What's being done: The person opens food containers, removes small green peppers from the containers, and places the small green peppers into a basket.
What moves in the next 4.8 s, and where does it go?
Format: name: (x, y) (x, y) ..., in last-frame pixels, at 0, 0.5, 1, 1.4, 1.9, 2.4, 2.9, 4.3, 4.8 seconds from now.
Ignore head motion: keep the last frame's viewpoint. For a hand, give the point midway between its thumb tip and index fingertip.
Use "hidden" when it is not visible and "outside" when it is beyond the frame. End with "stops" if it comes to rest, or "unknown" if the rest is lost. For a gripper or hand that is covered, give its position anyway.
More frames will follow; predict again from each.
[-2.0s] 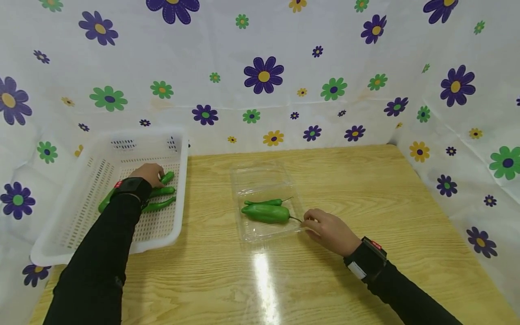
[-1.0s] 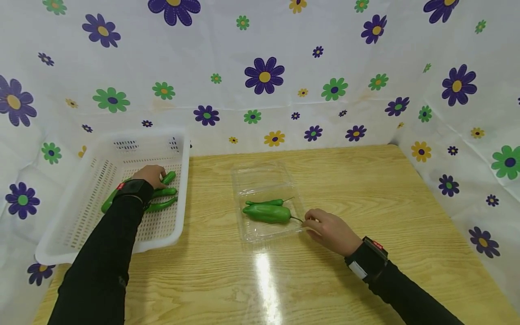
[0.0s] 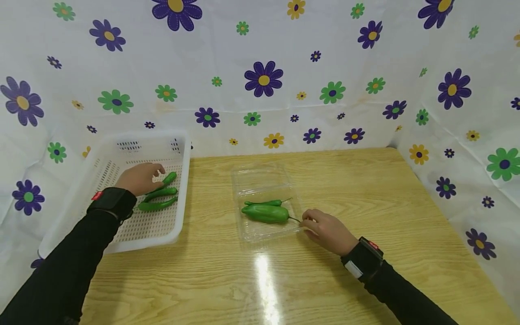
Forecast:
left hand: (163, 179) (183, 182) (233, 196) (255, 199) (259, 202) (261, 203) (263, 206) (269, 214) (270, 213)

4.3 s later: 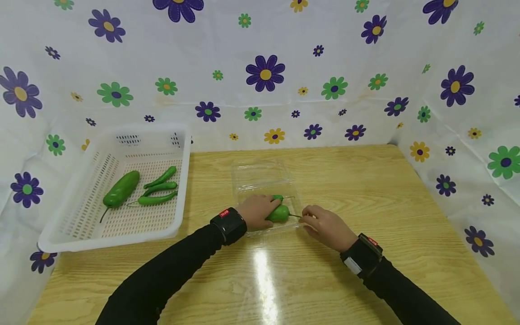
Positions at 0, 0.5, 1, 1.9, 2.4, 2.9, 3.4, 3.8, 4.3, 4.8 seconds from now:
large plump green pepper: (275, 214) (275, 211) (273, 205) (238, 183) (194, 164) (159, 149) (149, 150) (151, 155) (155, 158) (159, 162)
left hand: (269, 210) (270, 208) (267, 203) (237, 182) (197, 166) (166, 153) (151, 156) (152, 161) (156, 164) (160, 165)

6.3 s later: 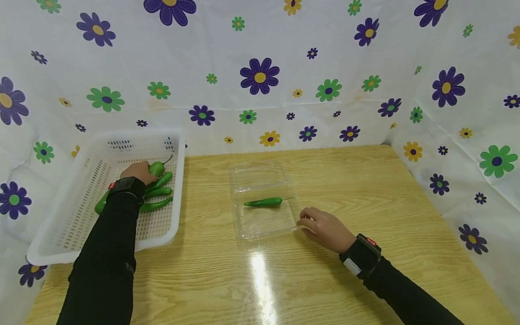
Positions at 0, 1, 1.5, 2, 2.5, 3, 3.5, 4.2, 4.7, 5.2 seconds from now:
large plump green pepper: (154, 170) (145, 178) stops
slender green pepper: (265, 202) (265, 202) (265, 202) (265, 202) (265, 202) (269, 203) (268, 209) (268, 213) (268, 210) (270, 205)
left hand: (154, 176) (154, 165) (176, 162) (226, 184) (259, 203) (257, 202) (258, 203) (259, 211) (258, 209) (261, 204)

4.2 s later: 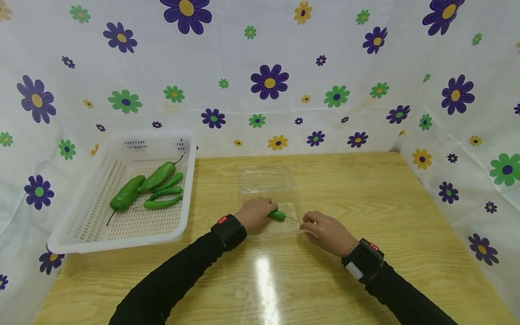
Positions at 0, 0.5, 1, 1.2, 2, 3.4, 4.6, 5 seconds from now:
slender green pepper: (275, 215) (275, 212) (277, 206) (278, 206) (246, 210) (141, 209) (150, 204) (154, 207)
left hand: (265, 212) (265, 210) (267, 206) (269, 205) (237, 210) (142, 210) (151, 204) (152, 209)

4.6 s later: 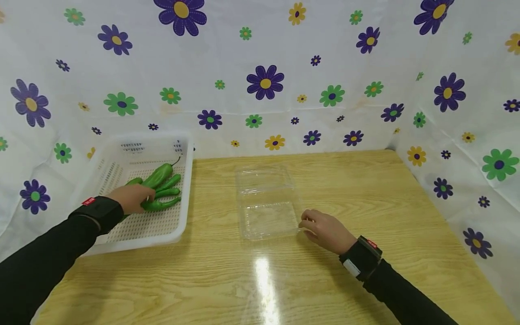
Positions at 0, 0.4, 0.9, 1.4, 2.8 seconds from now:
slender green pepper: (148, 206) (151, 209) (154, 214) (155, 214) (146, 217)

